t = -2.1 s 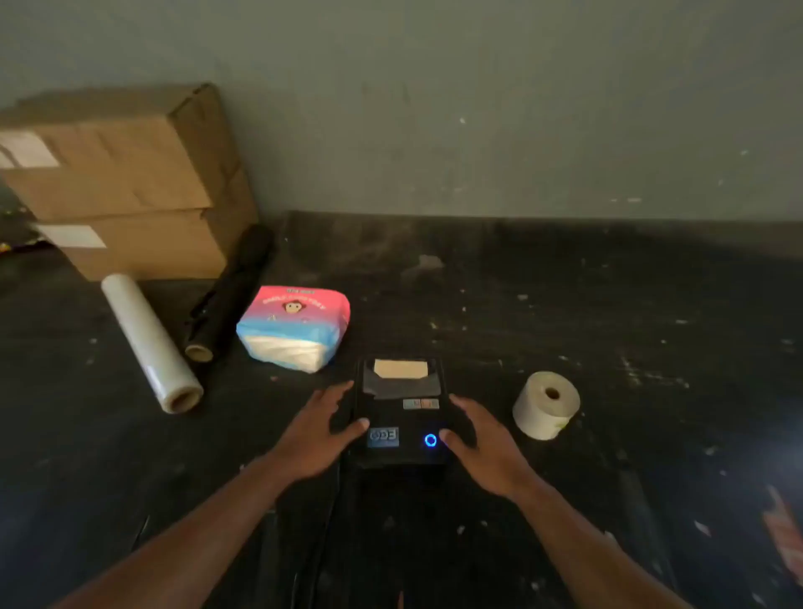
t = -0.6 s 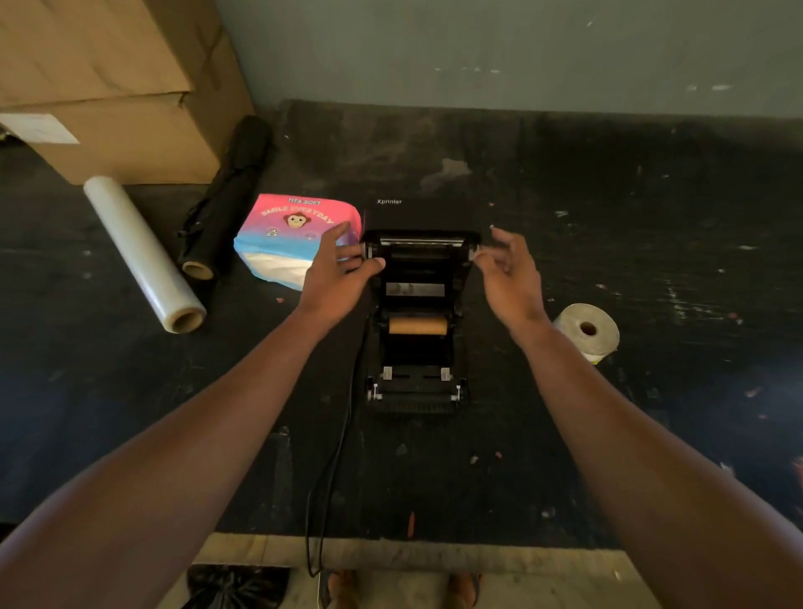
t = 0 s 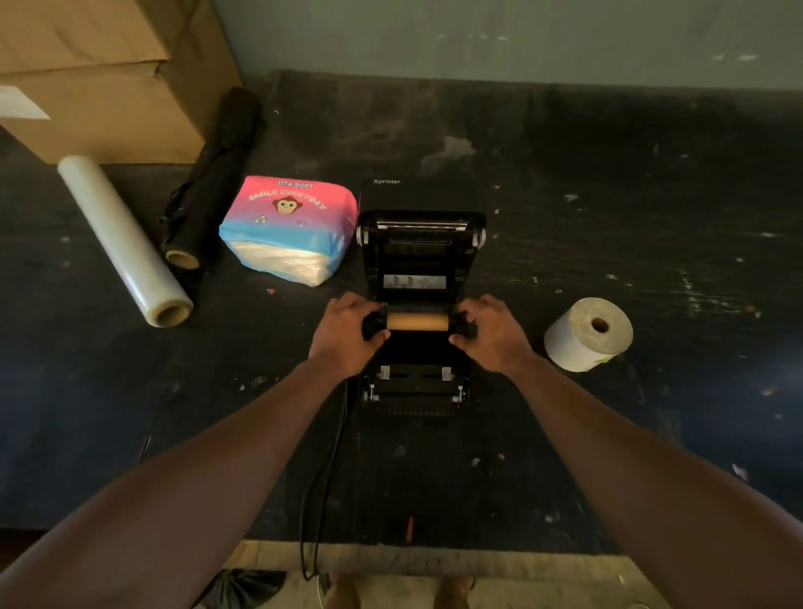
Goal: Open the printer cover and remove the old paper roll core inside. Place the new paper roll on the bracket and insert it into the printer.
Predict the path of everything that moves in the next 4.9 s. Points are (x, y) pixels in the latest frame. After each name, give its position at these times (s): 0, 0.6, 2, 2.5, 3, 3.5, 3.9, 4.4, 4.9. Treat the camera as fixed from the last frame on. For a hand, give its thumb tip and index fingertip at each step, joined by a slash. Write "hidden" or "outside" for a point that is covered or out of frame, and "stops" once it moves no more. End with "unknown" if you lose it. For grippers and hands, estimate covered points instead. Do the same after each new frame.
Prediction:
brown cardboard core: (418, 321) (442, 350) (633, 498) (628, 484) (629, 432) (597, 407) (650, 419) stops
white paper roll: (588, 334) (588, 334) (588, 334) (596, 336) (592, 342) (559, 361) (534, 404) (513, 406) (506, 402)
black roll spindle: (381, 321) (399, 348) (546, 420) stops
black spindle end plate: (454, 323) (481, 359) hidden hidden (652, 468) (625, 432) hidden hidden hidden
small yellow tape piece: (602, 362) (602, 362) (602, 362) (602, 357) (602, 353) (558, 355) (548, 404) (525, 418) (561, 405)
left hand: (384, 335)/(380, 306) (407, 356)/(399, 338) (530, 402)/(518, 382) (613, 369)/(593, 322) (613, 344)/(582, 325) (547, 349)/(543, 357) (542, 404)/(520, 396) (512, 406)/(496, 399) (498, 401)/(483, 400)
right hand: (452, 341)/(455, 312) (481, 348)/(476, 342) (653, 524)/(650, 514) (637, 509)/(643, 501) (628, 455)/(639, 439) (607, 422)/(612, 403) (543, 424)/(554, 391) (527, 421)/(534, 414) (609, 408)/(611, 403)

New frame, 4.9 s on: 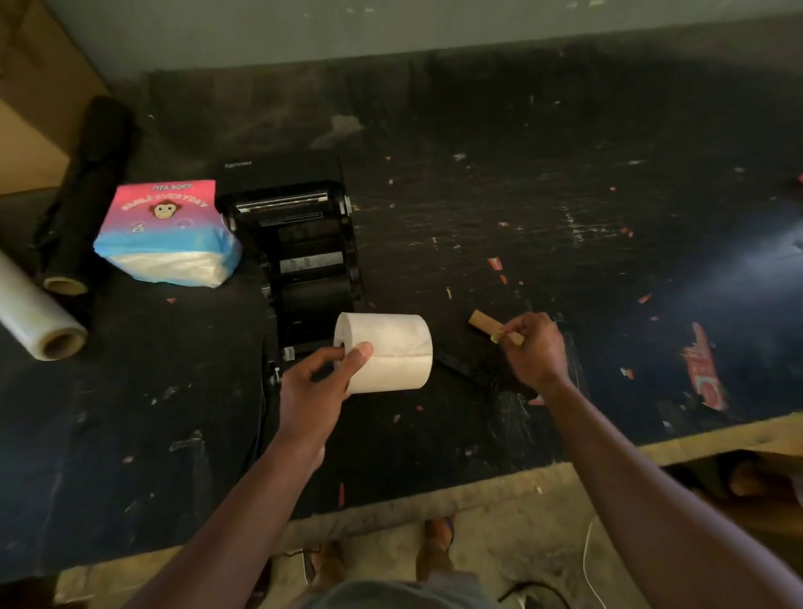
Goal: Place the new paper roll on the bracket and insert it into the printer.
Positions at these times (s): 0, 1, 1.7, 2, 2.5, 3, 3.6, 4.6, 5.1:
white paper roll: (384, 352) (371, 371) (351, 394) (338, 390) (343, 375) (365, 374) (422, 375) (615, 384) (602, 404)
black roll spindle: (457, 367) (430, 357) (417, 353) (431, 339) (443, 353) (461, 365) (472, 378) (568, 361) (555, 380)
small yellow tape piece: (443, 344) (504, 322) stops
left hand: (364, 351)/(363, 355) (342, 370)/(345, 366) (316, 396)/(323, 388) (298, 402)/(307, 378) (298, 389)/(307, 366) (326, 381)/(327, 363) (394, 371)/(386, 366) (499, 400)/(520, 372) (496, 390)/(497, 377)
right hand: (502, 341)/(500, 336) (442, 374)/(422, 339) (436, 360)/(408, 340) (427, 341)/(416, 328) (489, 354)/(491, 342) (499, 369)/(508, 353) (479, 377)/(475, 367) (656, 391)/(649, 395) (646, 413)/(637, 415)

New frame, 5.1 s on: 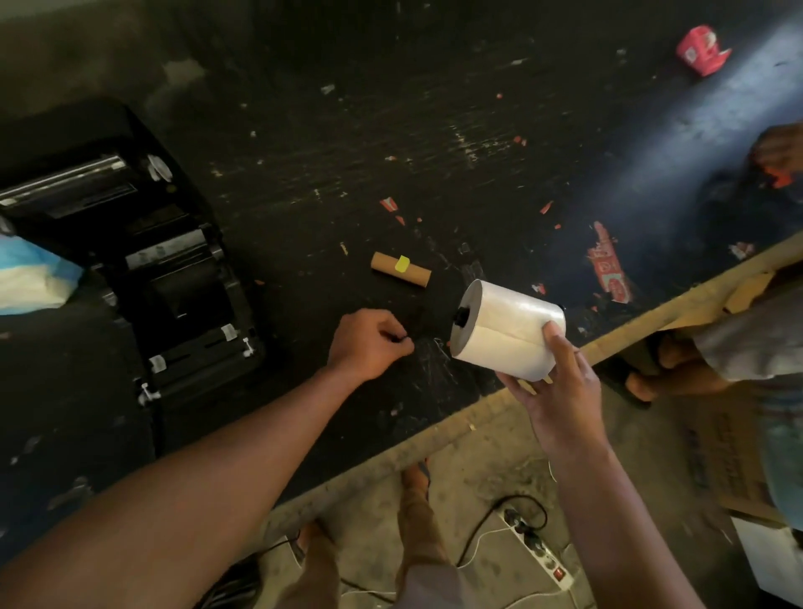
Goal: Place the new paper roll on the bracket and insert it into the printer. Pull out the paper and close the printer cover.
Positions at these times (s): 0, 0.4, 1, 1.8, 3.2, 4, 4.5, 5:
white paper roll: (507, 330) (417, 340) (300, 387) (137, 289) (169, 291) (168, 294) (163, 294) (171, 298)
black roll spindle: (462, 316) (364, 337) hidden hidden hidden hidden hidden hidden
black spindle end plate: (409, 344) (358, 343) (242, 399) (79, 314) (123, 311) (123, 313) hidden hidden
left hand: (408, 342)/(407, 328) (350, 351)/(352, 315) (256, 410)/(258, 376) (112, 340)/(73, 302) (151, 333)/(123, 305) (145, 332)/(117, 306) (132, 326)/(139, 331) (152, 338)/(147, 340)
right hand: (544, 329)/(541, 333) (448, 334)/(447, 332) (314, 379)/(342, 353) (168, 294)/(177, 257) (193, 291)/(209, 255) (194, 289)/(209, 267) (198, 300)/(206, 294) (214, 316)/(214, 310)

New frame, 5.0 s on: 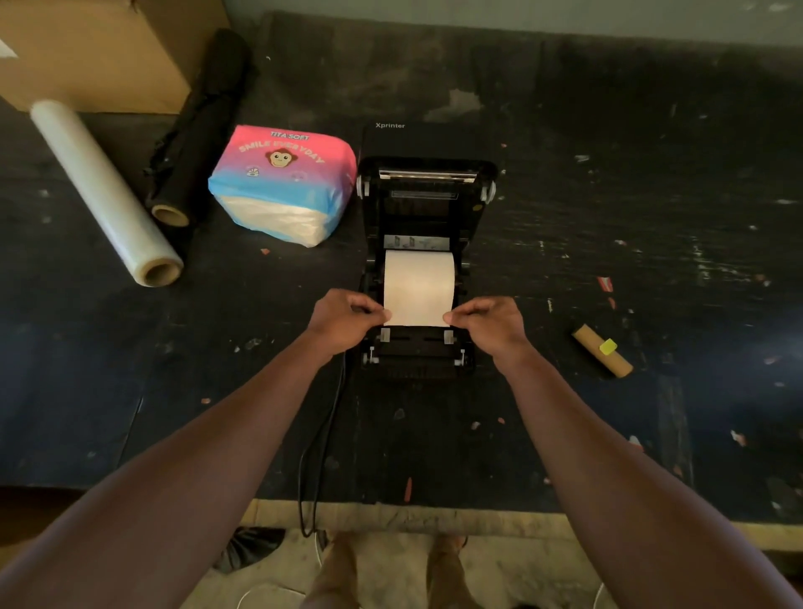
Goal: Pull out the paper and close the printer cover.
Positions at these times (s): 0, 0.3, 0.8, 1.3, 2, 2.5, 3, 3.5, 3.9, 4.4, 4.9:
black printer cover: (427, 178) (427, 178) (427, 178) (427, 178) (427, 178) (427, 178) (427, 178) (427, 178) (427, 178) (427, 220) (420, 297)
white paper roll: (418, 286) (418, 289) (421, 289) (420, 290) (420, 293) (421, 290) (421, 289) (421, 289) (417, 425) stops
left hand: (391, 312)/(386, 312) (388, 323)/(386, 320) (390, 320)/(380, 319) (390, 323)/(370, 317) (403, 371)/(406, 340) (404, 363)/(406, 341) (401, 371)/(400, 356) (399, 403)/(399, 395) (348, 215)/(349, 210) (362, 195)/(356, 189) (370, 349)/(351, 313)
right hand: (444, 317)/(446, 313) (444, 325)/(446, 323) (449, 326)/(447, 326) (409, 367)/(413, 333) (422, 382)/(413, 359) (427, 373)/(421, 338) (427, 378)/(426, 364) (426, 406)/(423, 391) (506, 201)/(500, 204) (496, 192)/(498, 204) (476, 354)/(492, 327)

